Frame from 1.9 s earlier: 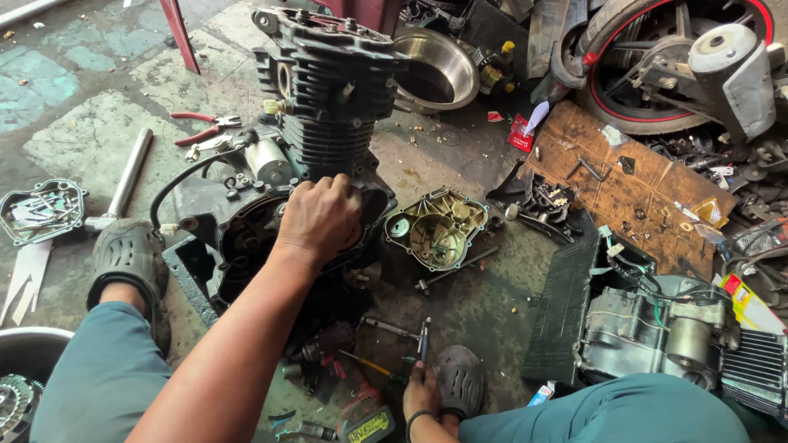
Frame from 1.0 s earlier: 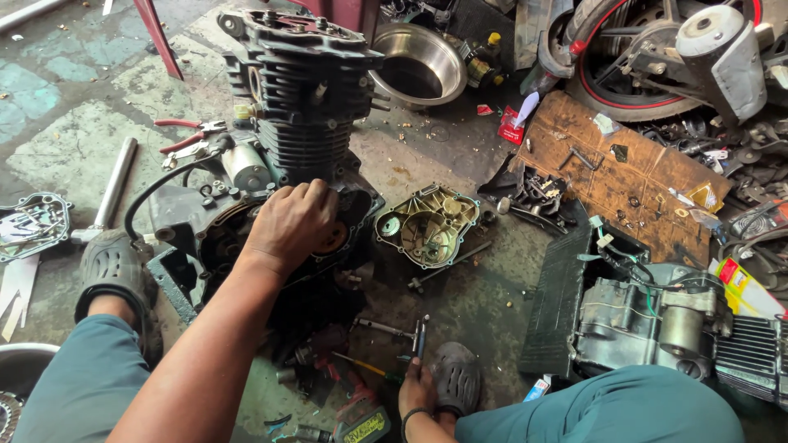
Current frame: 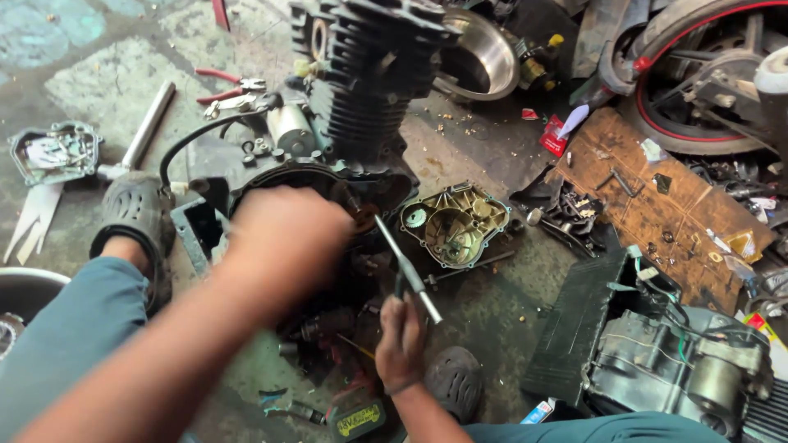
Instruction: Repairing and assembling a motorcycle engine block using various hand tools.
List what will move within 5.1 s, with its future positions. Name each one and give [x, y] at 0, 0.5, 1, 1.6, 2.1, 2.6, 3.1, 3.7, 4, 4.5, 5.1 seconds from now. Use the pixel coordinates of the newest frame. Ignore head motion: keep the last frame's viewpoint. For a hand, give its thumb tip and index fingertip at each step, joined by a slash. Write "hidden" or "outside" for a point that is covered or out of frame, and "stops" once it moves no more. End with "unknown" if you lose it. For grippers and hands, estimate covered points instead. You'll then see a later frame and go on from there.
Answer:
steel T-handle socket wrench: [400, 285] [369, 242] [366, 236] [376, 235] [368, 245] [371, 240] [373, 233] [385, 235] [390, 238] [421, 259] [396, 246]
small dark rag: hidden [251, 174] [245, 171] [248, 171] [229, 182] [247, 174] [243, 173] [270, 173] [257, 178] hidden hidden
left hand: [320, 249]/[317, 246] [241, 177]/[247, 170] [262, 189]/[248, 161] [260, 190]/[241, 165] [257, 193]/[235, 168] [260, 193]/[235, 167] [262, 192]/[240, 163] [276, 192]/[260, 164] [282, 194]/[262, 166] [286, 198]/[270, 171] [290, 202]/[269, 177]
right hand: [396, 288]/[381, 299] [368, 260]/[363, 274] [368, 254]/[366, 268] [373, 249]/[370, 272] [373, 251]/[370, 273] [369, 253]/[367, 270] [378, 250]/[376, 265] [384, 251]/[381, 265] [399, 253]/[393, 273] [398, 252]/[394, 273] [404, 253]/[395, 274]

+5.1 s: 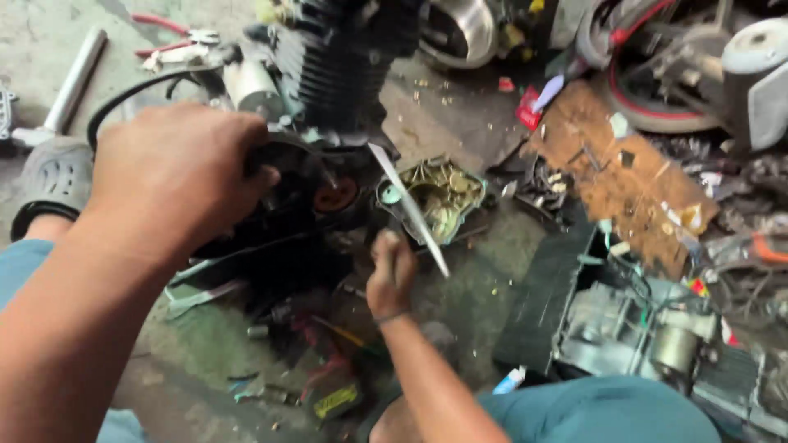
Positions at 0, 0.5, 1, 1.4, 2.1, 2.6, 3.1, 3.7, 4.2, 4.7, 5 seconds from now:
steel T-handle socket wrench: [396, 225] [424, 232] [399, 210] [403, 224] [416, 223] [403, 204] [454, 273] [375, 323] stops
small dark rag: hidden hidden hidden hidden hidden hidden [272, 132] [188, 114] [186, 107] [191, 108] [196, 120]
left hand: [286, 177]/[260, 147] [289, 172]/[265, 141] [292, 162]/[271, 136] [293, 166]/[270, 136] [291, 170]/[270, 134] [283, 165]/[265, 128] [289, 156]/[271, 120] [219, 116]/[192, 95] [200, 112]/[168, 102] [213, 116]/[178, 102] [212, 130]/[182, 109]
right hand: [405, 233]/[394, 254] [396, 230]/[385, 248] [387, 230]/[385, 247] [388, 237]/[377, 244] [406, 234]/[393, 248] [409, 226]/[395, 246] [447, 279]/[433, 289] [392, 159]/[390, 141] [367, 159]/[368, 151] [369, 187]/[371, 185] [375, 340]/[371, 337]

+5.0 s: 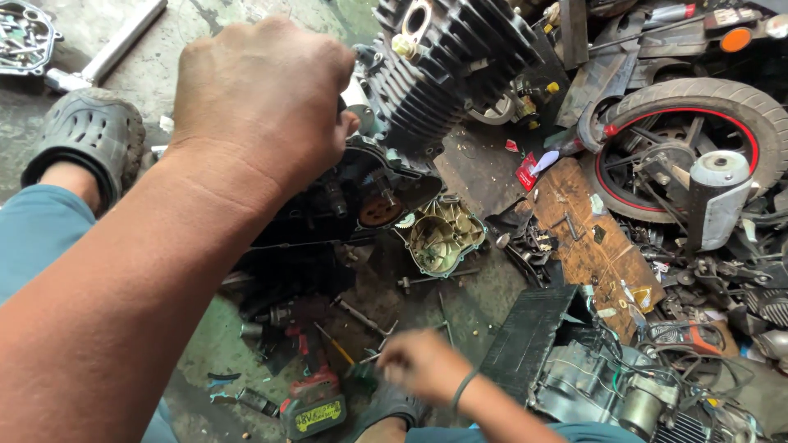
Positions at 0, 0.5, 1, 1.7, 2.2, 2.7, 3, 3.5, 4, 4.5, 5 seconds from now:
left hand: [353, 120]/[330, 93] [322, 112]/[300, 89] [329, 108]/[311, 83] [330, 117]/[306, 94] [332, 116]/[305, 88] [324, 119]/[296, 95] [319, 120]/[296, 98] [320, 135]/[337, 132] [283, 104]/[314, 81] [285, 91]/[279, 65] [294, 95]/[282, 64]
right hand: [392, 360]/[389, 356] [398, 171]/[401, 152] [399, 170]/[395, 161] [403, 191]/[407, 178] [383, 169]/[390, 171] [368, 226]/[379, 169] [374, 194]/[379, 176] [362, 155]/[367, 149] [306, 303]/[305, 293] [342, 144]/[354, 141] [271, 378]/[272, 368]

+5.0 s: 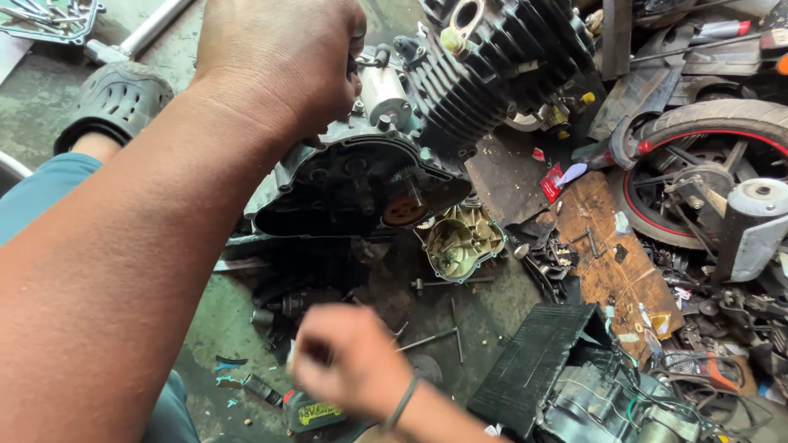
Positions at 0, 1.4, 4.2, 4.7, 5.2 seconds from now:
left hand: [355, 87]/[346, 56] [369, 83]/[354, 54] [73, 35]/[50, 42] [149, 113]/[153, 113] [91, 139]/[62, 113]
right hand: [300, 363]/[302, 353] [421, 337]/[420, 345] unknown

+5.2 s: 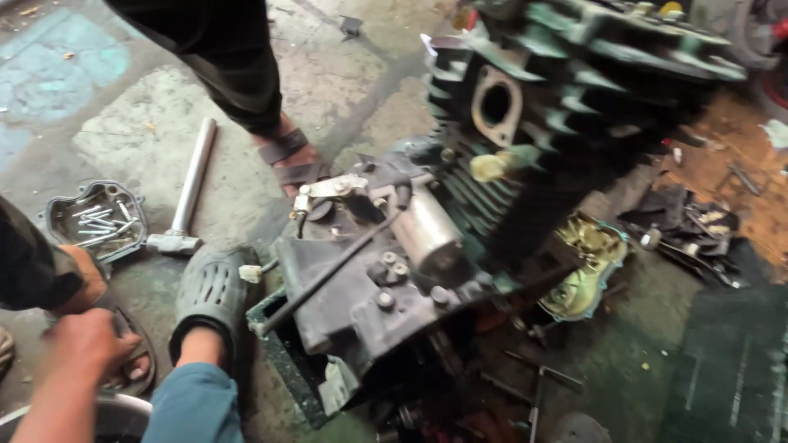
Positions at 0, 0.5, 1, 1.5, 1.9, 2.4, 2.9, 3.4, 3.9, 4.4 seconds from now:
thin metal pick: hidden hidden hidden [530, 336] [523, 332] [521, 327] [530, 334] [517, 322] [519, 333] [521, 330]
left hand: [138, 340]/[108, 329] outside outside outside outside outside outside stops
right hand: [466, 435]/[470, 429] outside outside [546, 353]/[537, 353] [536, 341]/[527, 343] [536, 331]/[526, 335] [534, 342]/[534, 347] [528, 325]/[520, 328] [531, 335]/[528, 338] [530, 338]/[528, 337]

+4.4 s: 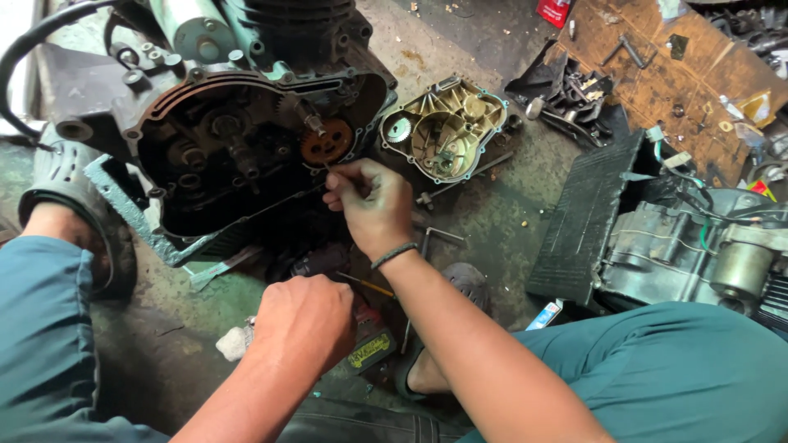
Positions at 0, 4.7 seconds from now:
left hand: [337, 315]/[328, 319] [374, 383]/[391, 355]

